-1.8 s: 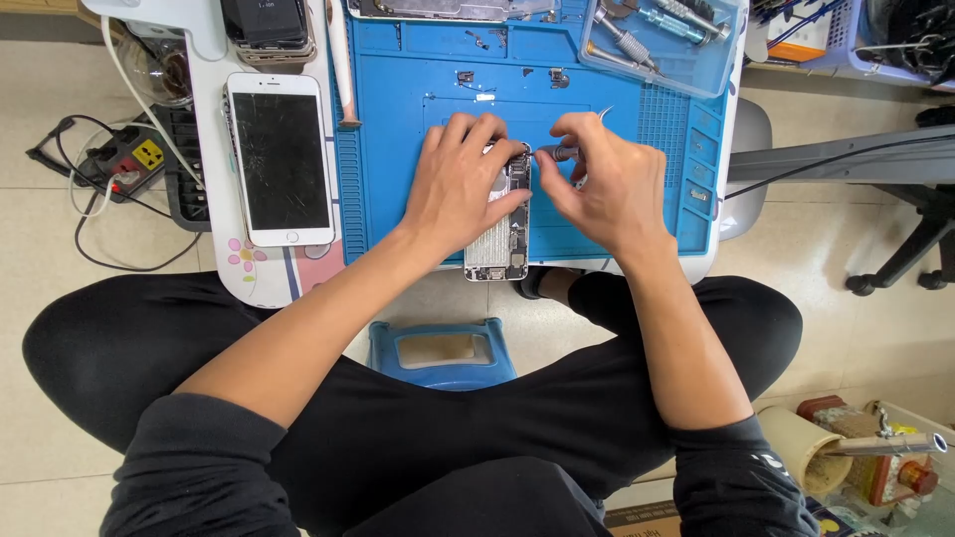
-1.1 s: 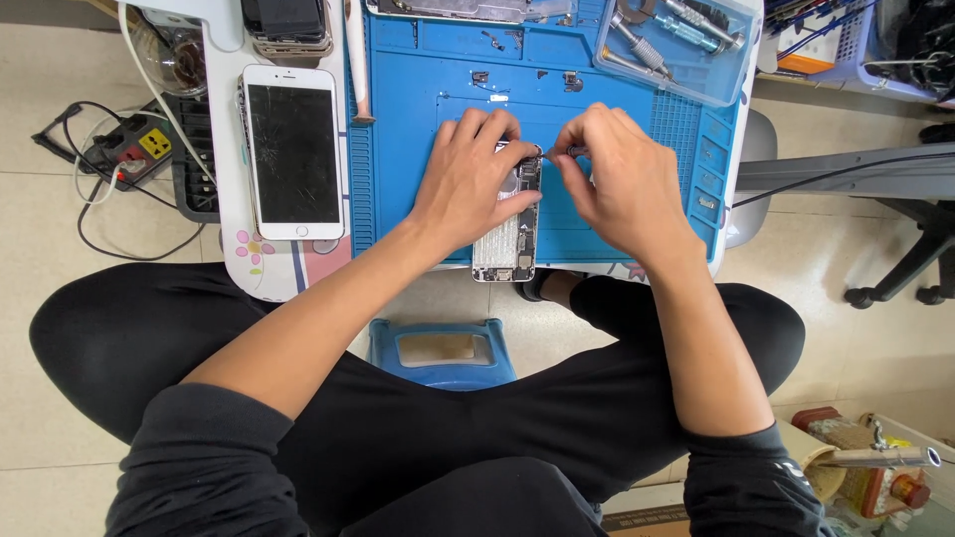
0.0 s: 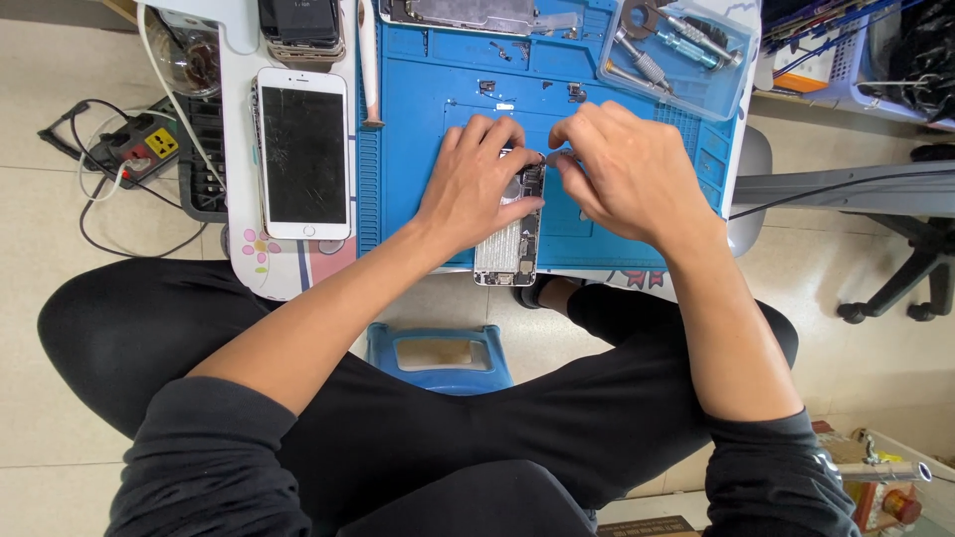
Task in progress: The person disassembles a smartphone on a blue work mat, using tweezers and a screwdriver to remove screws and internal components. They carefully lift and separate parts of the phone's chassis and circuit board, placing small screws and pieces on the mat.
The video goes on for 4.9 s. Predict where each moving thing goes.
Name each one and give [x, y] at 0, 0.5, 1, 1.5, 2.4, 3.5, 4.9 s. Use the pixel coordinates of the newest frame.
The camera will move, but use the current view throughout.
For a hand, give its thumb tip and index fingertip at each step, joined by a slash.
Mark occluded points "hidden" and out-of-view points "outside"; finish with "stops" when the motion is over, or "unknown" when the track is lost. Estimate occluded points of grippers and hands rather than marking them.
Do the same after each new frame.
silver-gray precision screwdriver: [564, 154] [556, 149] [556, 151] [557, 152] [559, 153] [638, 116] [678, 66]
left hand: [541, 204]/[535, 158] [542, 205]/[534, 162] [541, 204]/[534, 160] [543, 205]/[530, 149] [545, 205]/[534, 148] [543, 204]/[532, 160] [543, 199]/[511, 144]
right hand: [563, 154]/[567, 142] [581, 143]/[562, 130] [554, 129]/[554, 122] [551, 120]/[561, 121] [557, 128]/[560, 129] [661, 91]/[644, 80] [681, 74]/[688, 58]

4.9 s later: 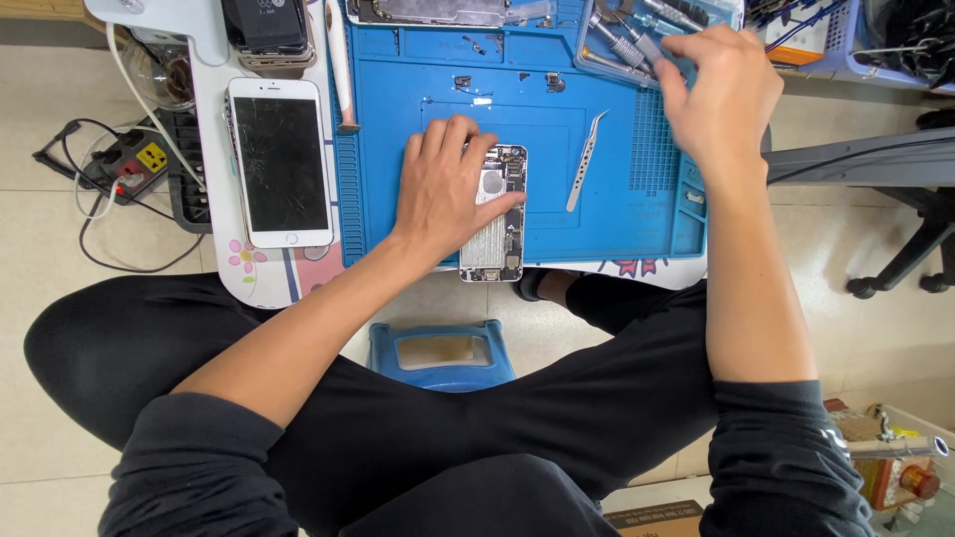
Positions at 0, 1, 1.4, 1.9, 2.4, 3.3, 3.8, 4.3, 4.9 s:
curved metal tweezers: [585, 161] [559, 162] [545, 170] [550, 164] [555, 159] [557, 173] stops
left hand: [526, 195]/[490, 142] [497, 236]/[478, 166] [507, 224]/[485, 162] [509, 223]/[489, 166] [510, 226]/[491, 145] [486, 141]/[501, 150] [487, 159]/[479, 180] [482, 160]/[467, 153] [478, 156]/[490, 160]
right hand: [660, 60]/[666, 43] [530, 171]/[530, 139] [509, 188]/[519, 147] [508, 189]/[515, 143] [514, 182]/[532, 157] [521, 161]/[512, 172] [511, 167]/[504, 181] [514, 169]/[510, 187] [514, 173]/[516, 156]

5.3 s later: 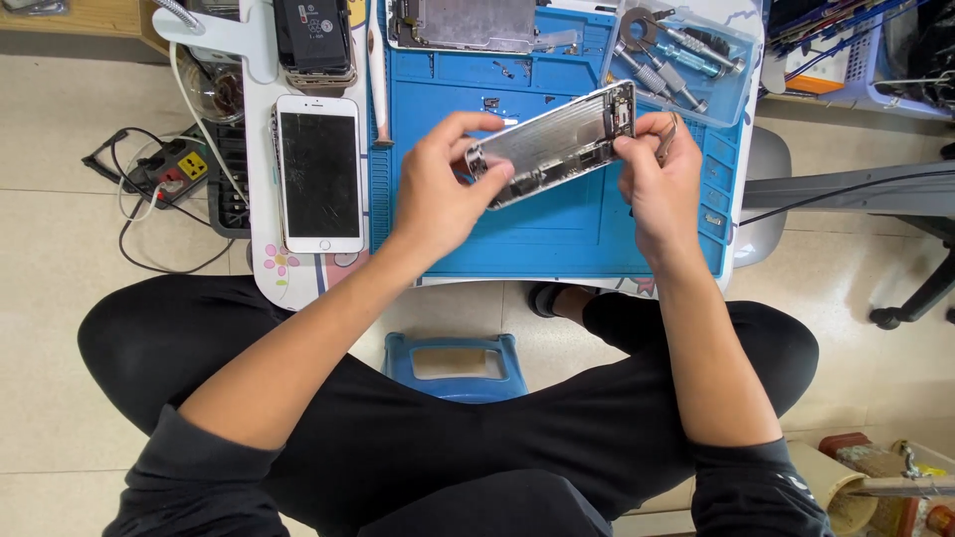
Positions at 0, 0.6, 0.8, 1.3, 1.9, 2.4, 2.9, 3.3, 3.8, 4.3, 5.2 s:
opened smartphone chassis: [551, 145] [488, 148] [521, 167] [513, 159] [526, 151] [571, 249] [565, 258] [529, 257] stops
curved metal tweezers: [667, 142] [605, 165] [583, 182] [576, 188] [636, 152] [706, 102] [547, 131] [511, 121] [483, 112] [483, 110] [488, 119]
left hand: [506, 169]/[502, 128] [496, 130]/[490, 117] [528, 159]/[538, 145] [472, 180]/[488, 163] [491, 184]/[491, 172] [511, 229]/[537, 230] [511, 231]/[521, 249] [479, 226]/[492, 246] [475, 224]/[492, 234] [475, 224]/[494, 230] [480, 225]/[500, 228]
right hand: [620, 139]/[631, 135] [554, 173]/[556, 158] [542, 192]/[542, 176] [538, 175]/[534, 173] [648, 124]/[624, 115] [666, 101]/[658, 89] [513, 134]/[517, 129] [483, 116]/[483, 113] [467, 100]/[465, 100] stops

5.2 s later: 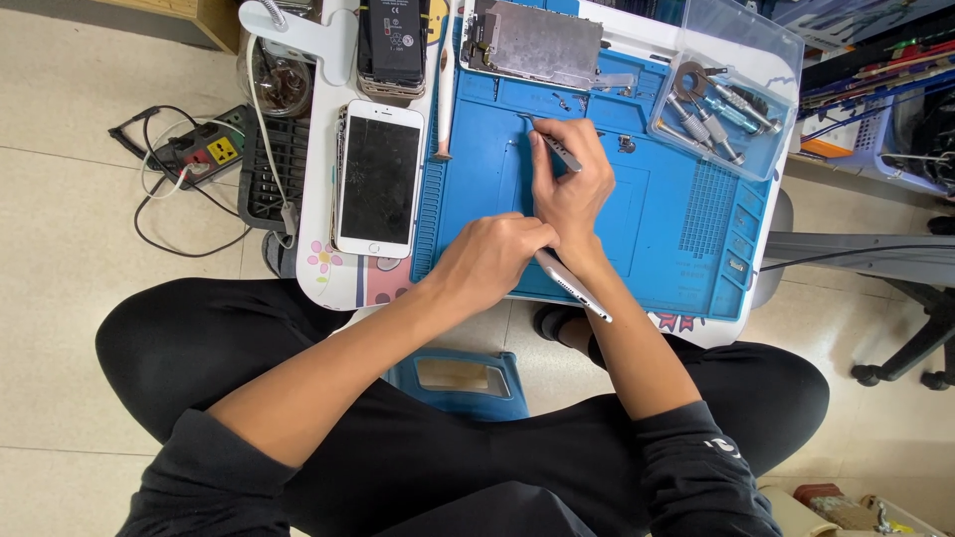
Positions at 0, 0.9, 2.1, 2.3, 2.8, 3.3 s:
opened smartphone chassis: [570, 283] [570, 284] [569, 213] [566, 179] [577, 181] [578, 181]
curved metal tweezers: [555, 146] [552, 148] [673, 211] [664, 226] [621, 216] [615, 218]
left hand: [531, 245]/[551, 250] [531, 245]/[550, 248] [532, 223]/[541, 227] [530, 201]/[543, 199] [533, 197]/[557, 179] [534, 198]/[551, 188]
right hand: [536, 129]/[532, 126] [533, 128]/[525, 129] [651, 199]/[648, 198] [639, 214]/[636, 214] [598, 207]/[595, 207] [595, 208]/[592, 209]

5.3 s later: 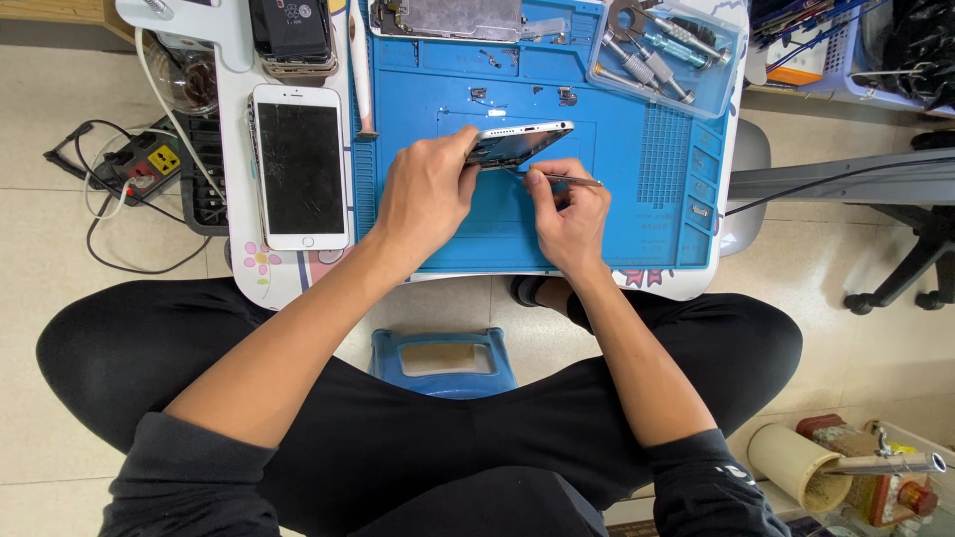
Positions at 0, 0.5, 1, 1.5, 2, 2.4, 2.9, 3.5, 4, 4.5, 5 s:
curved metal tweezers: [560, 178] [559, 179] [564, 173] [564, 165] [564, 164] [563, 163] [564, 162] [574, 167] [596, 189] [576, 196] [591, 204]
left hand: [469, 163]/[473, 163] [469, 162]/[471, 166] [469, 162]/[471, 168] [468, 163]/[474, 162] [468, 164]/[475, 160] [468, 162]/[472, 163] [469, 162]/[474, 160] [469, 159]/[475, 155] [470, 167]/[486, 142] [473, 168]/[484, 149] [489, 165]/[483, 142]
right hand: [536, 169]/[530, 173] [533, 170]/[529, 173] [540, 165]/[533, 168] [541, 159]/[535, 162] [540, 159]/[536, 162] [540, 158]/[534, 161] [540, 157]/[534, 161] [549, 160]/[543, 165] [584, 171]/[582, 174] [581, 203]/[570, 189] [680, 84]/[681, 76]

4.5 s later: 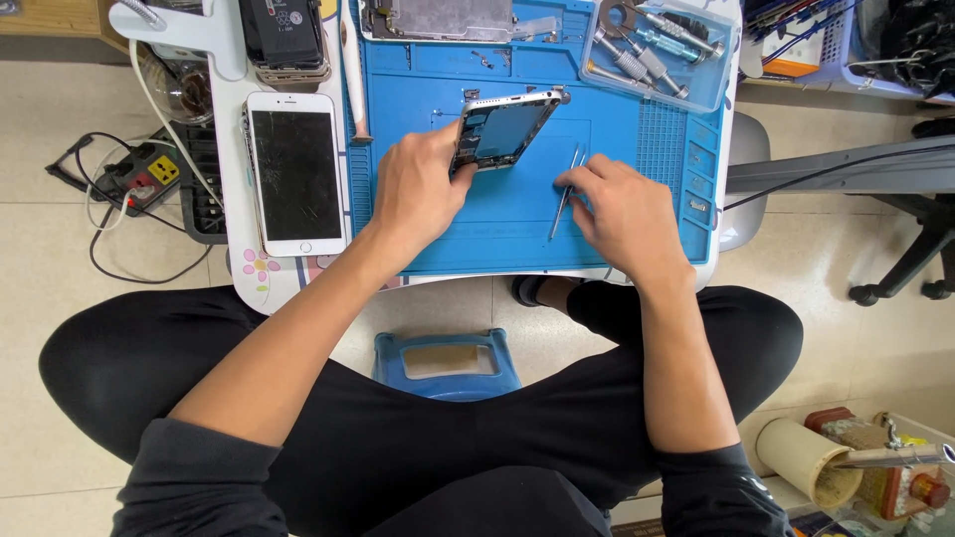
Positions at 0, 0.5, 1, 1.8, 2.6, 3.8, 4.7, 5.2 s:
curved metal tweezers: [566, 195] [550, 234] stops
silver-gray precision screwdriver: [652, 64] [652, 64] [652, 64] [555, 156] [538, 153] [539, 152] [534, 154] [533, 158]
left hand: [467, 170]/[477, 151] [483, 167]/[477, 144] [481, 169]/[469, 155] [471, 168]/[471, 157] [473, 169]/[473, 156] [473, 170]/[475, 158] [479, 167]/[478, 134] [480, 168]/[479, 131]
right hand: [576, 202]/[565, 189] [672, 80]/[673, 73] [673, 76]/[676, 79] [543, 160]/[536, 154] [532, 148]/[531, 148] [531, 147]/[529, 149] [527, 152]/[528, 152] [525, 157]/[526, 156]

